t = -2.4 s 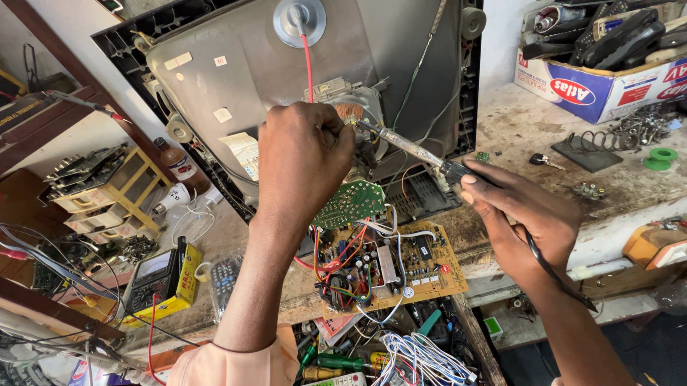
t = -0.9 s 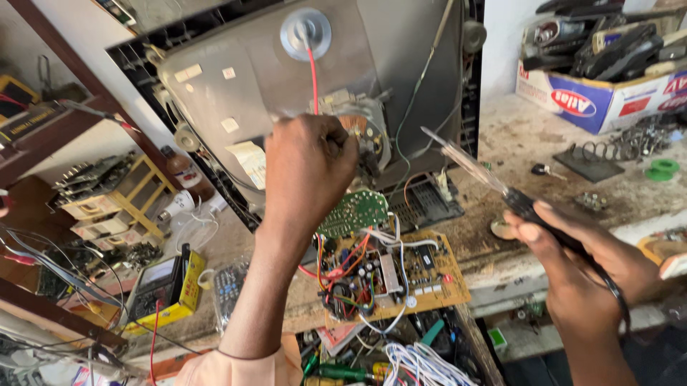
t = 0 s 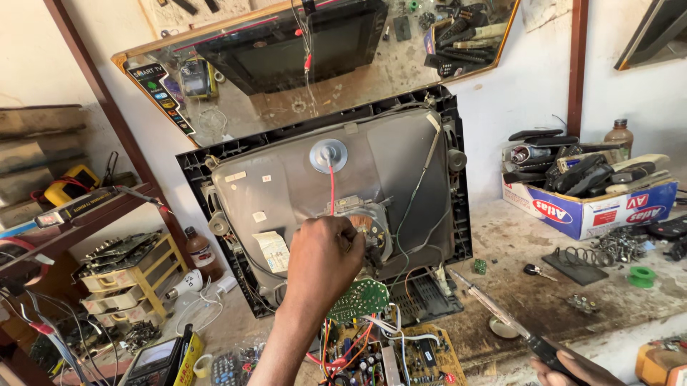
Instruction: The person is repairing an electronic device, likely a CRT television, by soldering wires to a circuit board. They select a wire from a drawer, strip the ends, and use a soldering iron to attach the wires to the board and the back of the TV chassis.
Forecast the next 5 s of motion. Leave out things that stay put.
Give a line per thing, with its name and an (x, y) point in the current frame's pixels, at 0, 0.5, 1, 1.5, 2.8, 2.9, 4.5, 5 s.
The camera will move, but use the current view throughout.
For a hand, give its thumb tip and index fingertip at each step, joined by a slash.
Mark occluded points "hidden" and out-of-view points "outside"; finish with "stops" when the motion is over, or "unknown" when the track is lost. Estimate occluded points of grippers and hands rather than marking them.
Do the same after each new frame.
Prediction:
soldering iron with black handle: (526, 335) (544, 347) (603, 358) outside outside outside hidden hidden
bunch of blue, red, green and yellow wires: hidden hidden (342, 245) (339, 269) (334, 301) (324, 286) (368, 309) (368, 309)
left hand: (358, 235)/(351, 239) (359, 236)/(351, 238) (345, 252)/(338, 245) (341, 289)/(337, 274) (316, 368)/(320, 365) (307, 375)/(311, 368) outside/(330, 349) outside/(338, 370)
right hand: (550, 360)/(541, 337) (590, 378)/(573, 365) (643, 382)/outside outside/(678, 384) outside outside unknown

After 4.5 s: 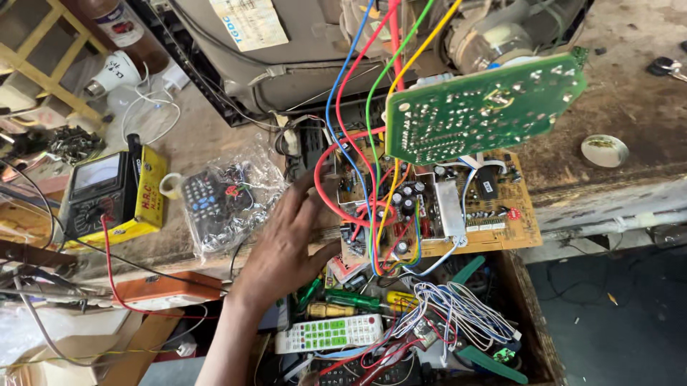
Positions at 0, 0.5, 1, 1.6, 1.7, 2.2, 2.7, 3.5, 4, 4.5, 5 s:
large tan and green circuit board: (435, 212) (434, 213) (459, 254) (461, 259) (457, 231) (403, 193) (391, 203) (394, 231) (416, 256) (424, 252) (439, 256)
wooden drawer full of tools: (408, 327) (408, 327) (408, 327) (408, 327) (408, 327) (408, 327) (408, 327) (381, 318) (381, 304) (360, 297) (360, 297)
left hand: (337, 248)/(330, 179) (333, 254)/(339, 203) (346, 315)/(337, 241) (336, 236)/(335, 242) (328, 211)/(344, 225) (310, 160)/(340, 188) (306, 185)/(344, 179) (310, 189)/(352, 174) (314, 216)/(333, 225) (314, 226)/(319, 228) (300, 264)/(275, 269)

